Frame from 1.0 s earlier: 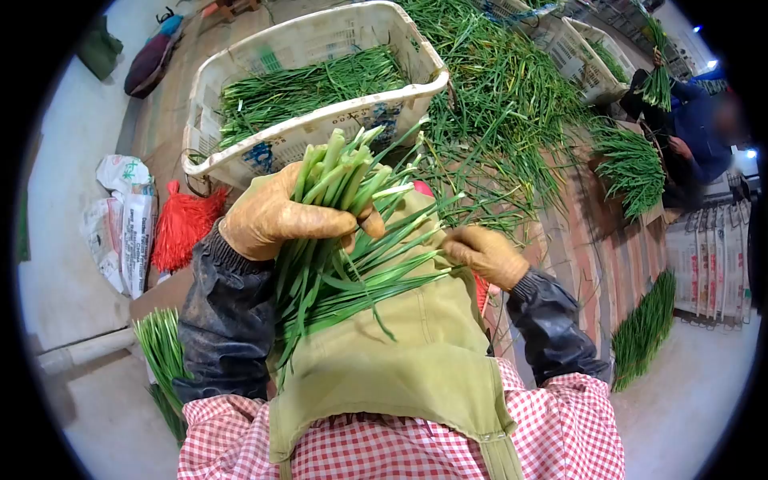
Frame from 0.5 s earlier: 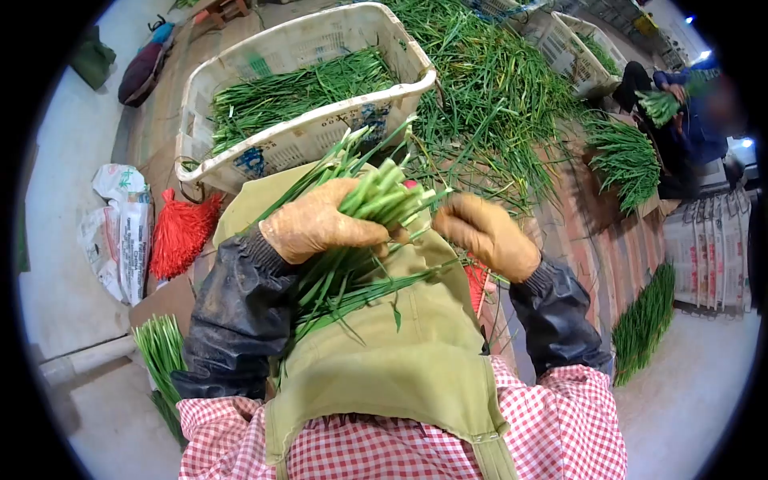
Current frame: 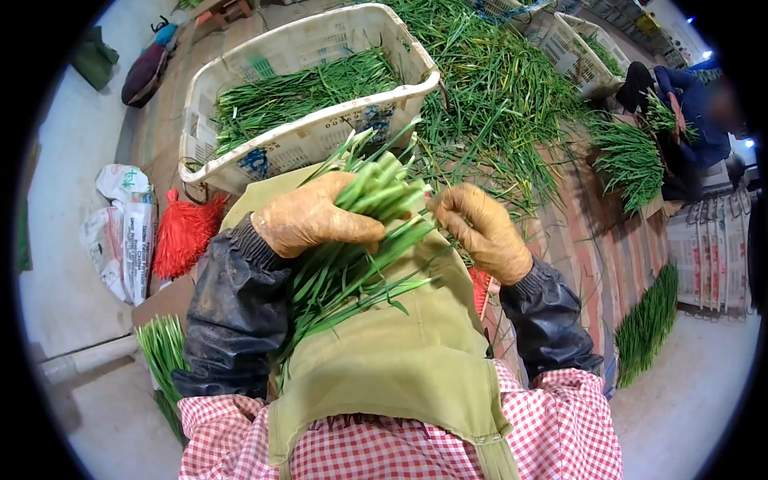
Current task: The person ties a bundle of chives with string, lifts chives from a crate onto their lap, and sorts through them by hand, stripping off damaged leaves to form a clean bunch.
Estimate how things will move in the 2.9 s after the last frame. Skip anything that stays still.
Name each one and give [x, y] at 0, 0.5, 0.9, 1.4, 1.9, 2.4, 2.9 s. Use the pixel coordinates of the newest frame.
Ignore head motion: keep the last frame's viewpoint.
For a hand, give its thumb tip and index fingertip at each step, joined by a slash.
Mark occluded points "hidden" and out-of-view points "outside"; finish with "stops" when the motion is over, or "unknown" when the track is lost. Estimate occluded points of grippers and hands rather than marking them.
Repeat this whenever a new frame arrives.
bunch of clean green chives: [348, 238] [315, 219] [331, 248] [93, 268] [265, 284] [342, 271] [451, 120]
handful of loose chive scraps: [360, 288] [360, 288] [360, 288] [301, 248] hidden hidden hidden
left hand: [385, 231]/[404, 199] [345, 210]/[370, 184] [371, 240]/[391, 201] [57, 208]/[100, 149] [282, 206]/[320, 180] [385, 190]/[411, 202] [331, 201]/[332, 172]
right hand: [442, 218]/[441, 210] [432, 291]/[433, 280] [393, 218]/[405, 209] [288, 292]/[290, 251] [489, 113]/[476, 88] [397, 161]/[325, 156] [570, 38]/[559, 43]

